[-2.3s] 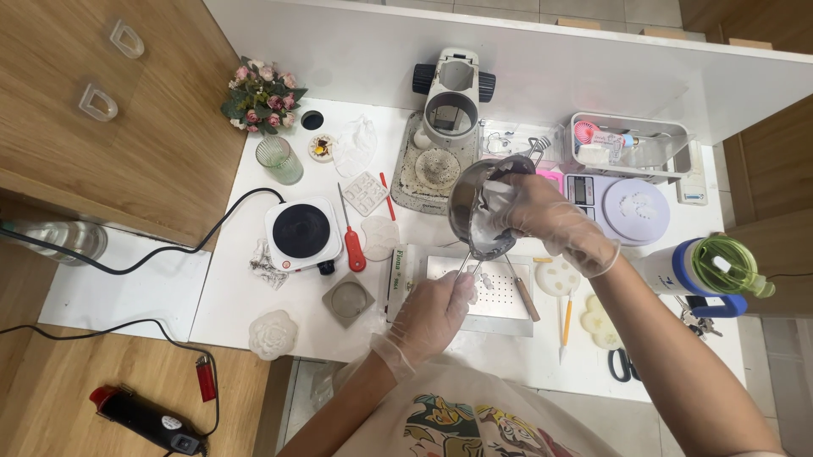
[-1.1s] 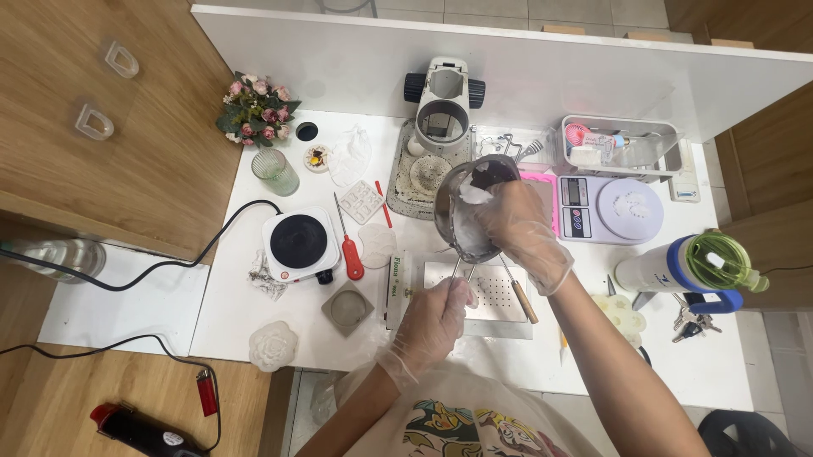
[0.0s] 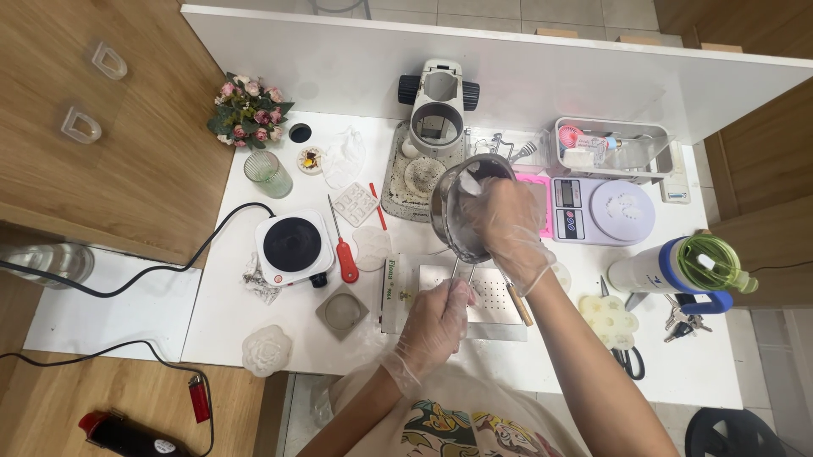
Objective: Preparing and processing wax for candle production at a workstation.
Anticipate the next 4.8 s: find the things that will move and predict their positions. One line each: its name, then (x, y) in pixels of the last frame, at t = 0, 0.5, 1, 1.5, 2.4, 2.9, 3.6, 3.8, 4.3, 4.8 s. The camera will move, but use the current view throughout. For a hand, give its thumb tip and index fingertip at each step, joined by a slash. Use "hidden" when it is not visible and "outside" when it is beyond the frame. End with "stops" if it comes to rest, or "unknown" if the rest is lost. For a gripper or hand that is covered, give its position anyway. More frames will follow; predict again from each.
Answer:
stainless steel melting pot with handle: (471, 207) (465, 205) (463, 206) (476, 210) (476, 213) (476, 214) (481, 219) (483, 220) (483, 225) (469, 235)
crumpled white wiping tissue: (466, 213) (451, 207) (453, 209) (464, 216) (463, 220) (463, 221) (465, 221) (469, 229) (468, 234) (451, 242)
left hand: (462, 283)/(472, 307) (449, 276)/(467, 303) (445, 280)/(468, 307) (456, 284)/(475, 313) (450, 283)/(469, 317) (448, 286)/(466, 319) (450, 288)/(468, 322) (452, 288)/(467, 323) (449, 287)/(467, 326) (430, 293)/(452, 338)
right hand: (462, 196)/(481, 199) (455, 218)/(460, 192) (477, 198)/(481, 183) (462, 176)/(469, 173) (455, 189)/(469, 186) (460, 194)/(467, 186) (465, 208)/(476, 198) (454, 207)/(473, 203) (458, 204)/(462, 198) (443, 220)/(449, 214)

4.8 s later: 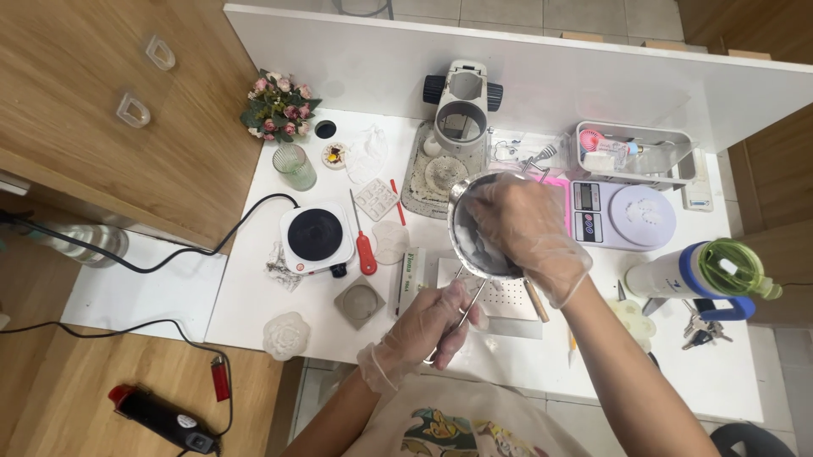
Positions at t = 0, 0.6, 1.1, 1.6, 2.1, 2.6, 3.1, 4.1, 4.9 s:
stainless steel melting pot with handle: (494, 225) (453, 272) (456, 259) (493, 260) (501, 255) (497, 266) (489, 265) (502, 252) (489, 259)
crumpled white wiping tissue: (476, 231) (438, 276) (443, 263) (471, 262) (477, 261) (483, 269) (471, 271) (478, 259) (463, 265)
left hand: (454, 279)/(473, 325) (399, 313)/(411, 364) (421, 309)/(442, 356) (481, 316)/(502, 357) (492, 318)/(513, 354) (489, 334)/(509, 366) (489, 333)/(504, 363) (507, 321)/(518, 349) (494, 323)/(508, 355)
right hand: (470, 208)/(474, 204) (438, 254)/(442, 246) (437, 250)/(449, 239) (480, 266)/(482, 245) (486, 256)/(485, 237) (490, 265)/(486, 242) (494, 272)/(482, 256) (482, 271)/(474, 250) (466, 275)/(486, 275)

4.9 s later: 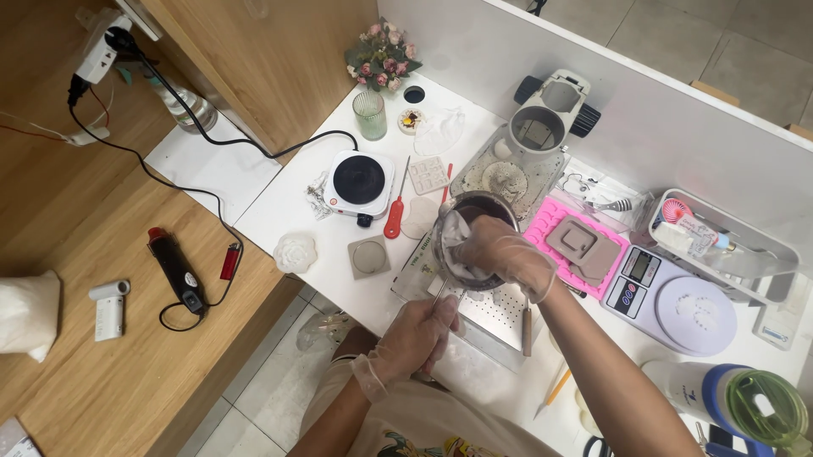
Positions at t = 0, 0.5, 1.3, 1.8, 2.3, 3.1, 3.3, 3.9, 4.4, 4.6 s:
stainless steel melting pot with handle: (476, 241) (455, 233) (422, 200) (423, 189) (437, 199) (445, 199) (446, 200) (452, 199) (456, 203) (457, 203)
crumpled white wiping tissue: (457, 244) (446, 235) (418, 202) (416, 189) (421, 189) (430, 198) (436, 200) (437, 205) stops
left hand: (451, 297)/(452, 336) (425, 284)/(423, 320) (373, 249)/(376, 282) (365, 235)/(369, 271) (380, 249)/(379, 281) (393, 256)/(393, 279) (399, 257)/(399, 275) stops
right hand: (455, 253)/(474, 264) (441, 252)/(454, 251) (446, 216)/(440, 192) (455, 195)/(457, 183) (413, 229)/(405, 202) (435, 216)/(443, 199) (427, 227)/(438, 200) (439, 222)/(443, 190) (452, 229)/(439, 212) (450, 210)/(438, 216)

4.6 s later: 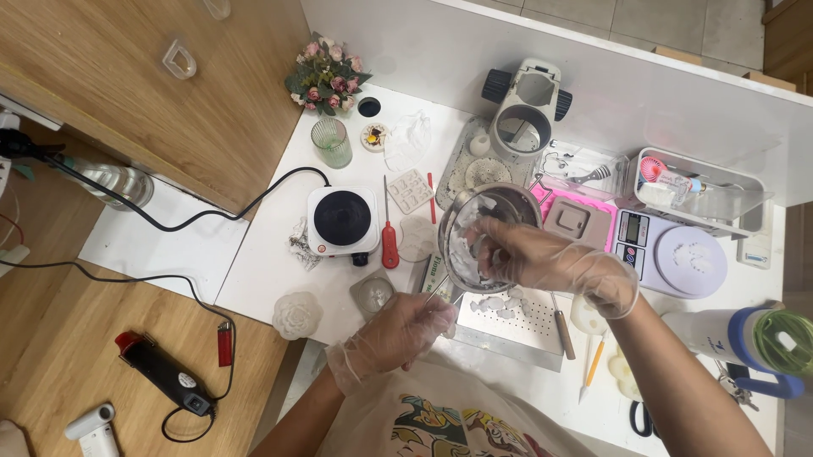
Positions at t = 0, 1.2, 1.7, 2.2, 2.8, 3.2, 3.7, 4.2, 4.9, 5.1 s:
stainless steel melting pot with handle: (490, 236) (492, 238) (489, 236) (491, 241) (490, 239) (479, 242) (480, 256) (477, 255) (483, 254) (484, 252)
crumpled white wiping tissue: (470, 239) (482, 245) (474, 237) (475, 246) (477, 238) (458, 237) (448, 245) (447, 240) (459, 235) (459, 236)
left hand: (452, 313)/(450, 327) (452, 314)/(448, 330) (455, 315)/(451, 328) (455, 320)/(450, 331) (450, 318)/(450, 330) (409, 292)/(423, 338) (402, 292)/(406, 343) (404, 293)/(406, 343) (408, 296)/(414, 344) (415, 293)/(421, 343)
right hand: (484, 245)/(469, 250) (510, 240)/(497, 217) (468, 272)/(482, 272) (477, 261)/(483, 262) (482, 240)/(488, 254) (480, 273)/(480, 240) (462, 285)/(458, 281) (450, 270)/(454, 254) (456, 263)/(470, 253) (456, 252)/(462, 247)

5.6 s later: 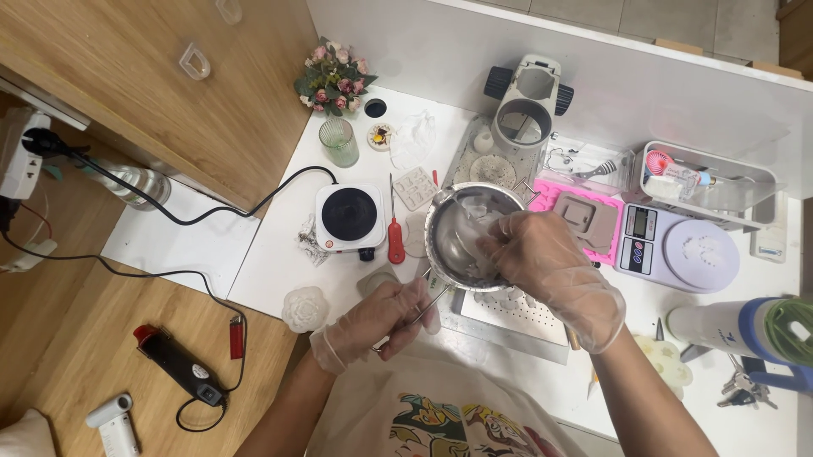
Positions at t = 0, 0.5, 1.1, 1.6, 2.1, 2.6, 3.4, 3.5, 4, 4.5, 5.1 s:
stainless steel melting pot with handle: (476, 236) (470, 233) (467, 232) (465, 247) (462, 237) (465, 232) (467, 230) (466, 227) (468, 228) (466, 235) (457, 223)
crumpled white wiping tissue: (475, 228) (486, 237) (468, 247) (452, 259) (474, 232) (455, 240) (454, 228) (468, 222) (456, 233) (458, 259) (501, 196)
left hand: (416, 277)/(426, 328) (410, 278)/(422, 328) (418, 285)/(421, 329) (426, 298)/(420, 340) (425, 289)/(425, 333) (432, 284)/(427, 328) (440, 291)/(436, 330) (438, 287)/(434, 328) (440, 287)/(431, 326) (430, 269)/(419, 313) (414, 270)/(409, 313)
right hand: (484, 242)/(498, 250) (505, 243)/(506, 237) (497, 244)/(509, 232) (456, 274)/(450, 238) (475, 252)/(466, 211) (462, 253)/(452, 210) (465, 235)/(462, 211) (466, 240)/(466, 211) (467, 238)/(460, 217) (470, 304)/(440, 249) (500, 218)/(480, 196)

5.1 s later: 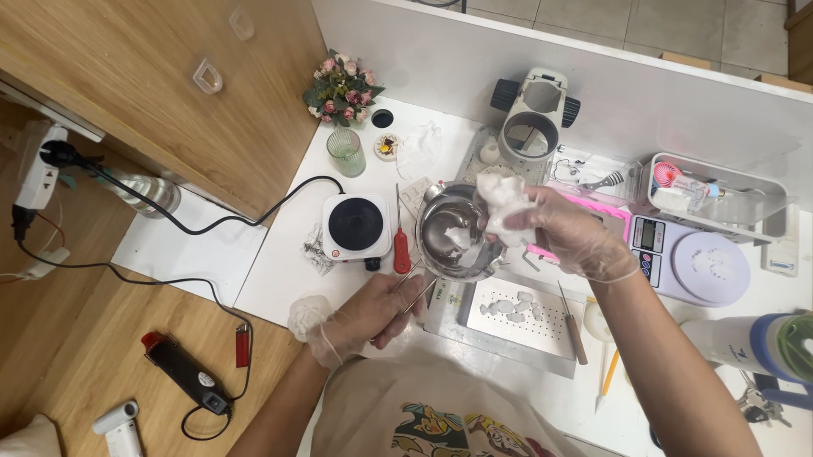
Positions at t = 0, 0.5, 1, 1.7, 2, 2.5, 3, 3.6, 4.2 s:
stainless steel melting pot with handle: (461, 231) (456, 246) (452, 256) (400, 209) (363, 214) (355, 214) (392, 216) (417, 218) (429, 214)
crumpled white wiping tissue: (506, 206) (444, 256) (446, 277) (503, 192) (543, 220) (544, 223) (422, 212) (409, 230) (414, 221)
left hand: (419, 276)/(413, 319) (422, 277)/(399, 320) (410, 270)/(393, 317) (374, 268)/(376, 300) (356, 264)/(362, 286) (356, 264)/(359, 282) (371, 276)/(368, 297) (382, 287)/(385, 295) (395, 281)/(388, 301)
right hand: (504, 226)/(485, 205) (459, 270)/(443, 235) (454, 318)/(431, 279) (501, 198)/(483, 169) (546, 220)/(534, 190) (548, 227)/(538, 195) (409, 233)/(412, 206) (423, 242)/(403, 213) (425, 240)/(405, 226)

